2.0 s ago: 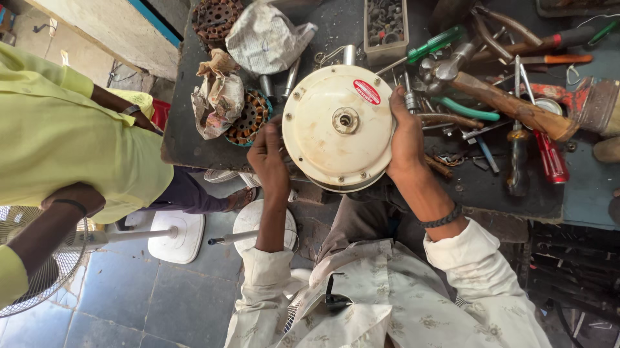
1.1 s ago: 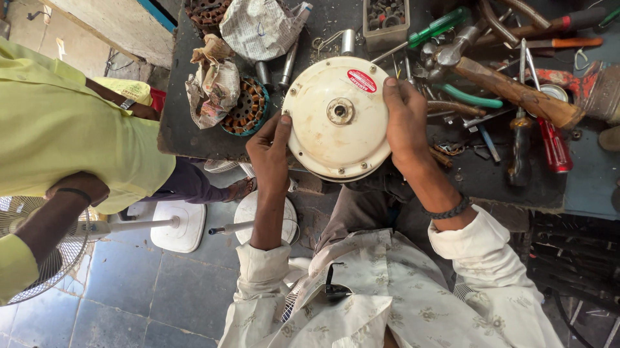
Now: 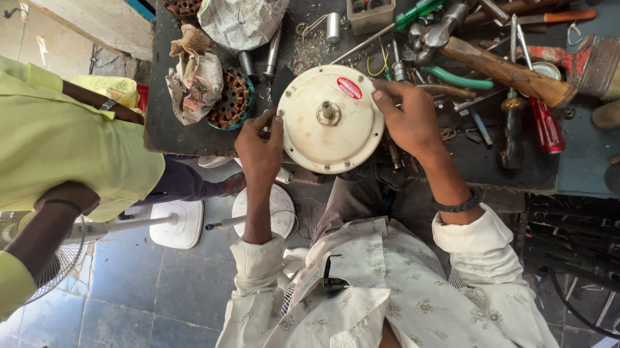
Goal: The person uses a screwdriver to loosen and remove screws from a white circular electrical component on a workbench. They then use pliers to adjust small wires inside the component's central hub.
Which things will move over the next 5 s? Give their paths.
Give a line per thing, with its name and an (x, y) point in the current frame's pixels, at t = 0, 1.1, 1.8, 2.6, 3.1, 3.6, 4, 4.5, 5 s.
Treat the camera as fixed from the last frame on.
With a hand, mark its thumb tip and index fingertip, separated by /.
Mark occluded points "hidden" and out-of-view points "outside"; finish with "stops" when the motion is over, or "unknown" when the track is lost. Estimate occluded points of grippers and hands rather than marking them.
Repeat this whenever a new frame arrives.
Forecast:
wooden-handled hammer: (494, 67) (494, 67) (488, 68) (444, 75) (407, 74) (406, 80) (396, 89) (477, 75) (482, 69)
left hand: (278, 117)/(272, 108) (351, 137)/(337, 78) (351, 143)/(343, 81) (354, 150)/(345, 88) (354, 153)/(344, 90) (353, 152)/(344, 90) (355, 148)/(341, 88) (355, 143)/(341, 83) (355, 143)/(341, 83)
right hand: (375, 92)/(375, 80) (418, 83)/(417, 71) (467, 84)/(487, 59) (429, 104)/(445, 64) (402, 100)/(416, 58) (402, 114)/(418, 69) (395, 120)/(409, 79) (464, 78)/(471, 55) (383, 85)/(394, 78)

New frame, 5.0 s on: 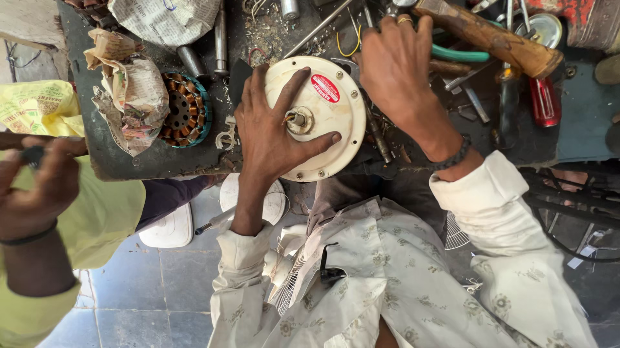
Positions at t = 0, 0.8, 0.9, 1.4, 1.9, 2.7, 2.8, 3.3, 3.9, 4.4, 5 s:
small green screwdriver: hidden hidden hidden (394, 121) (395, 109) (398, 88) (422, 46) (433, 56) stops
long green-handled screwdriver: (339, 10) (339, 19) (342, 20) outside stops
right hand: (356, 56)/(368, 45) (364, 28)/(376, 21) (375, 25)/(380, 18) (393, 119)/(397, 103) (360, 159)/(341, 145) (406, 104)/(422, 97) (436, 72)/(453, 70) (399, 132)/(400, 119) (398, 121)/(384, 111) (391, 133)/(384, 118) (361, 139)/(362, 127)

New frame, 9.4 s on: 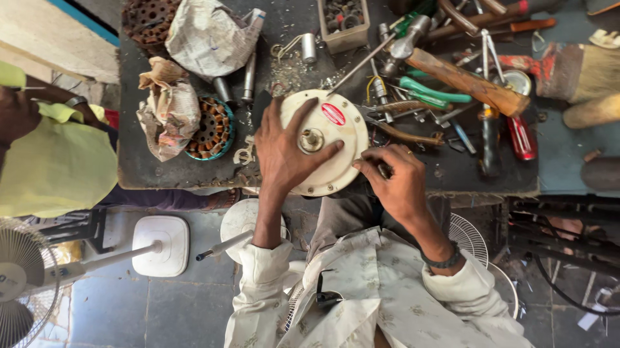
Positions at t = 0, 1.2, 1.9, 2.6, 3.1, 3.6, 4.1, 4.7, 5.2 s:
left hand: (339, 147)/(311, 101) (337, 130)/(306, 93) stops
right hand: (363, 160)/(371, 150) (386, 155)/(387, 148) (371, 164)/(364, 144) (369, 165)/(375, 153) (344, 192)/(329, 182) (332, 198)/(328, 188) (323, 192)/(336, 182) stops

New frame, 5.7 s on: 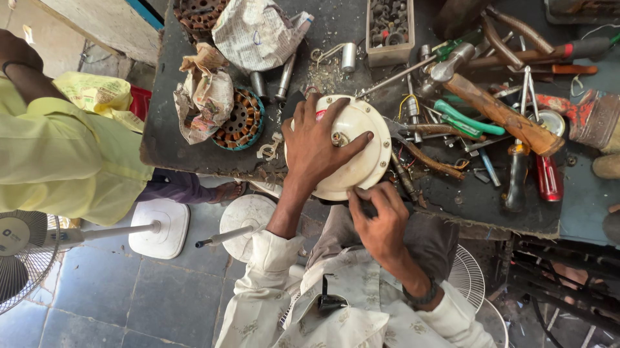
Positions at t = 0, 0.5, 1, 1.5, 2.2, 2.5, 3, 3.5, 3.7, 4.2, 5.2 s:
white round fan motor housing: (339, 147) (340, 147) (341, 145) (340, 146) (354, 146) (345, 150) (343, 144) stops
left hand: (368, 140)/(344, 101) (369, 139)/(344, 101) (370, 140)/(345, 101) (369, 140)/(346, 102) (370, 128)/(355, 98) (365, 151)/(317, 114) (346, 164)/(316, 112) (366, 132)/(346, 99) stops
right hand: (350, 191)/(358, 188) (351, 194)/(361, 191) (353, 193)/(360, 190) (352, 190)/(364, 193) (410, 173)/(415, 167) (410, 175)/(407, 161) (423, 168)/(426, 158) (352, 197)/(348, 189) (359, 198)/(355, 188) (349, 194)/(361, 195) (350, 193)/(363, 192)

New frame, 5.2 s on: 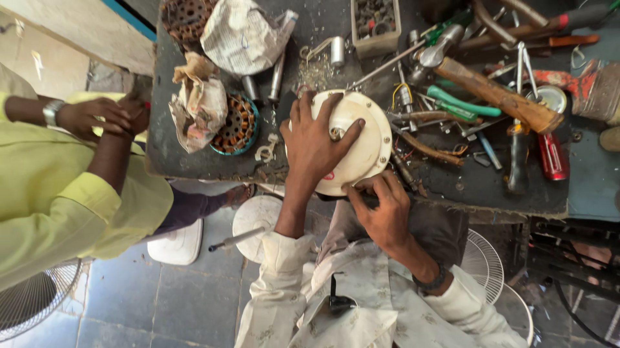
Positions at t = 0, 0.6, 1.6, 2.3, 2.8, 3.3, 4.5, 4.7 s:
black and amber handled screwdriver: (517, 137) (517, 137) (517, 137) (516, 133) (515, 130) outside (379, 38) (374, 39)
left hand: (360, 126)/(337, 95) (358, 127)/(334, 95) (357, 127)/(334, 95) (346, 134)/(343, 125) (339, 135)/(339, 114) (361, 138)/(353, 101) (368, 139)/(361, 92) (366, 138)/(360, 92)
right hand: (348, 189)/(361, 188) (348, 190)/(361, 191) (346, 188)/(356, 186) (500, 124)/(517, 128) (501, 171)/(531, 156) (602, 106)/outside (382, 32)/(389, 16) (368, 37)/(379, 17)

